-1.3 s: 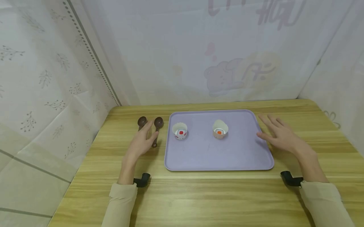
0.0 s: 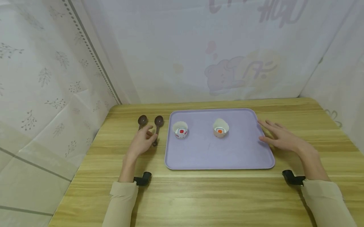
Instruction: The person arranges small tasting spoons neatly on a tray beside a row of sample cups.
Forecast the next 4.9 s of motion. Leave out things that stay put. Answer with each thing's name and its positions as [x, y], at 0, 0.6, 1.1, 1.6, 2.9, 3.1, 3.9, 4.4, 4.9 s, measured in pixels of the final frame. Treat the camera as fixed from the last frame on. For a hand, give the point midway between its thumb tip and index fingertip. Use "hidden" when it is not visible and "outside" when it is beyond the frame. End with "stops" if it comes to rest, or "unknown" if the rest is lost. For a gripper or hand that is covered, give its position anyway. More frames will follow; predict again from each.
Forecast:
dark brown plastic spoon: [158, 127] [158, 127] [158, 127] [159, 128] [157, 123] [158, 122] [162, 119] [166, 119] [172, 118]
left hand: [149, 131] [152, 133] [152, 134] [152, 137] [152, 133] [153, 132] [158, 129] [161, 129] [168, 128]

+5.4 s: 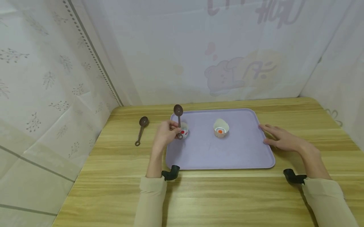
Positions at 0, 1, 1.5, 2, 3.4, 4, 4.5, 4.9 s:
dark brown plastic spoon: [179, 119] [190, 118] [194, 119] [197, 120] [204, 125] stops
left hand: [175, 129] [186, 129] [190, 129] [193, 130] [200, 134] stops

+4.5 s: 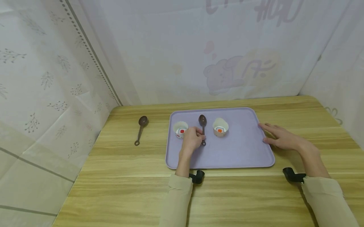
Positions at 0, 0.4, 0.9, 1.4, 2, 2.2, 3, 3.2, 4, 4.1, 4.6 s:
left hand: [199, 136] [199, 136] [199, 136] [198, 136] [198, 136] [197, 136] [197, 134] [199, 132] [206, 129] [206, 128] [201, 127]

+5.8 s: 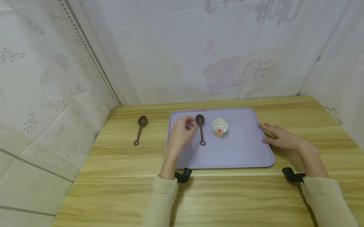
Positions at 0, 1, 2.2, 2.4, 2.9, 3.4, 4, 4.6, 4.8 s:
left hand: [192, 124] [179, 124] [165, 124] [162, 124] [158, 124] [152, 124] [144, 125] [137, 127] [135, 128]

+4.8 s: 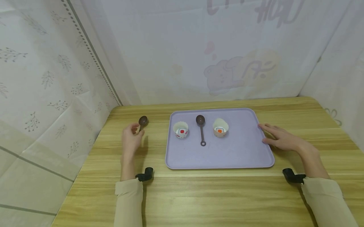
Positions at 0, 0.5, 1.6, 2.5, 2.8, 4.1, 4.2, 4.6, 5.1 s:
dark brown plastic spoon: [141, 127] [141, 127] [142, 129] [143, 131] [144, 129] [153, 120] [154, 120] [157, 120] [161, 118]
left hand: [136, 128] [133, 130] [135, 135] [137, 136] [138, 135] [148, 127] [149, 127] [152, 127] [157, 127]

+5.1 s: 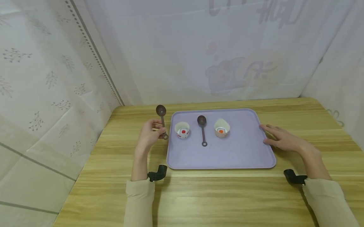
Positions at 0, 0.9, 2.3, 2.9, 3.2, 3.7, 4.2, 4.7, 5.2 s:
dark brown plastic spoon: [163, 119] [173, 116] [195, 116] [202, 115] [208, 115] [213, 115] [218, 115] [223, 115] [232, 116]
left hand: [159, 127] [171, 124] [192, 124] [199, 123] [205, 123] [211, 123] [216, 123] [221, 123] [230, 124]

